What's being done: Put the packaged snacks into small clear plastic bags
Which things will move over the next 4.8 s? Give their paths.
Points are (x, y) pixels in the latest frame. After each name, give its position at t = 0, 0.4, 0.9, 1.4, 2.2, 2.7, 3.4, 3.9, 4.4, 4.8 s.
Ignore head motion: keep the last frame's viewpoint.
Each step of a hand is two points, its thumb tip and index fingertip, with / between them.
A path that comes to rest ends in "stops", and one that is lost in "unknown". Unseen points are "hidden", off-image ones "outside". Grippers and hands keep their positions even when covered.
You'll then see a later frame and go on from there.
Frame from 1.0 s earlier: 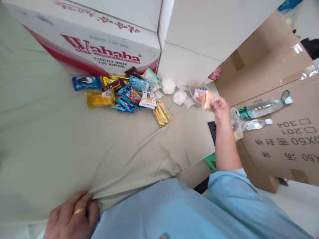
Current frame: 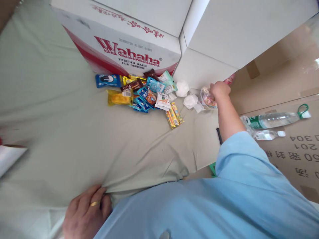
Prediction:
wrapped yellow snack packets: (174, 116) (172, 116) (194, 104) (214, 92) stops
clear plastic wrap sheet: (190, 101) (190, 101) (190, 101) (190, 101) (200, 107) (168, 154) (166, 163) (174, 173) (166, 169) (167, 175)
right hand: (211, 80)/(215, 84) (174, 114)/(175, 109) unknown

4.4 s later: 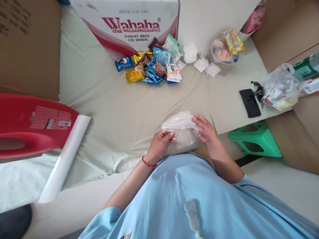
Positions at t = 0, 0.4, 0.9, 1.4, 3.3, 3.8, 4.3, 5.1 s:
clear plastic wrap sheet: (181, 128) (183, 132) (183, 124) (177, 127) (163, 130) (176, 126) (173, 127) (173, 127)
white snack packets with orange sticks print: (173, 72) (173, 72) (173, 72) (173, 72) (173, 72) (173, 72) (181, 66) (174, 123)
left hand: (176, 134)/(174, 134) (175, 133)/(173, 135) (156, 114)/(152, 118) (154, 117)/(152, 117) unknown
right hand: (192, 118)/(194, 121) (191, 126)/(194, 114) (213, 116)/(217, 114) (165, 135)/(164, 136) (187, 97)/(190, 101) (200, 92)/(200, 93) (180, 73)/(177, 70) (186, 126)/(177, 120)

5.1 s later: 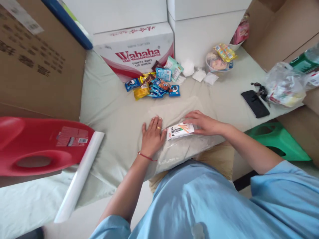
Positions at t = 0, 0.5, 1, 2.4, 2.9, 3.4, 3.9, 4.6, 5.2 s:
clear plastic wrap sheet: (179, 135) (179, 135) (179, 135) (182, 135) (172, 139) stops
white snack packets with orange sticks print: (180, 130) (178, 133) (181, 130) (209, 116) (181, 140) (192, 108) (172, 129) (172, 130) (174, 130)
left hand: (166, 129)/(163, 118) (165, 129)/(163, 118) (165, 129)/(163, 118) (164, 128)/(158, 120) (154, 132)/(155, 122) (155, 133)/(155, 124) (158, 129)/(157, 119) stops
right hand: (193, 132)/(183, 126) (181, 139)/(176, 129) (184, 136)/(177, 126) (211, 124)/(206, 113) (182, 145)/(182, 134) (193, 117)/(190, 105) (175, 137)/(169, 125) stops

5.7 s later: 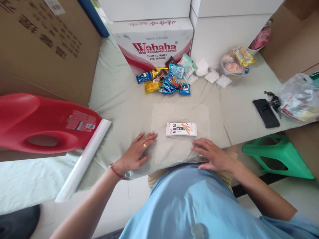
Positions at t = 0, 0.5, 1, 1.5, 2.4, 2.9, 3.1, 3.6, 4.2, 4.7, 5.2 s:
clear plastic wrap sheet: (180, 135) (178, 125) (179, 121) (181, 124) (186, 129) (184, 129) (185, 130) (186, 130) (183, 130) (178, 126) (180, 123)
white snack packets with orange sticks print: (181, 129) (181, 129) (181, 129) (183, 129) (181, 129) (181, 130) (181, 130) (183, 129) (182, 129) (179, 126) (180, 123)
right hand: (198, 164)/(191, 149) (202, 128)/(200, 131) (194, 108)/(192, 106) (180, 114)/(179, 114) (183, 135)/(172, 133) (180, 142)/(171, 133) (181, 141)/(171, 134) (201, 134)/(199, 128) (198, 128)/(202, 130) (181, 134)/(177, 130) (190, 124)/(183, 121)

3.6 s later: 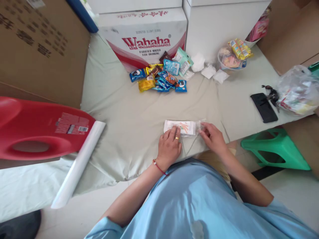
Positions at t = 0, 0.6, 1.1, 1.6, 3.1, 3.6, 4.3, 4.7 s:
clear plastic wrap sheet: (183, 128) (180, 129) (174, 125) (176, 122) hidden (233, 39) (244, 41) (244, 41)
white snack packets with orange sticks print: (180, 127) (179, 128) (175, 124) (177, 122) hidden (233, 39) (244, 41) (244, 41)
clear plastic wrap sheet: (221, 76) (221, 76) (221, 76) (221, 76) (221, 76) (221, 76) (224, 70) (225, 86)
left hand: (177, 142)/(180, 128) (177, 139)/(183, 128) (172, 140)/(179, 128) (159, 129)/(153, 119) (189, 117)/(188, 117) (189, 119)/(188, 118) stops
right hand: (198, 132)/(197, 125) (196, 126)/(200, 128) (178, 133)/(174, 128) (187, 122)/(180, 120) unknown

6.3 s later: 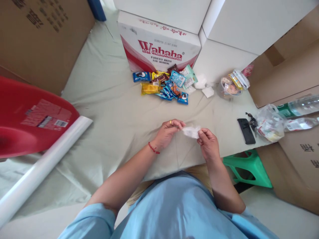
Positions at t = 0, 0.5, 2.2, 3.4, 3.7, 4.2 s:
clear plastic wrap sheet: (191, 132) (187, 137) (189, 143) (167, 136) (166, 132) (168, 136)
right hand: (199, 131)/(199, 132) (196, 132)/(195, 132) (204, 134)/(204, 136) (188, 109)/(190, 112) (187, 107)/(187, 106) (184, 146)/(179, 135)

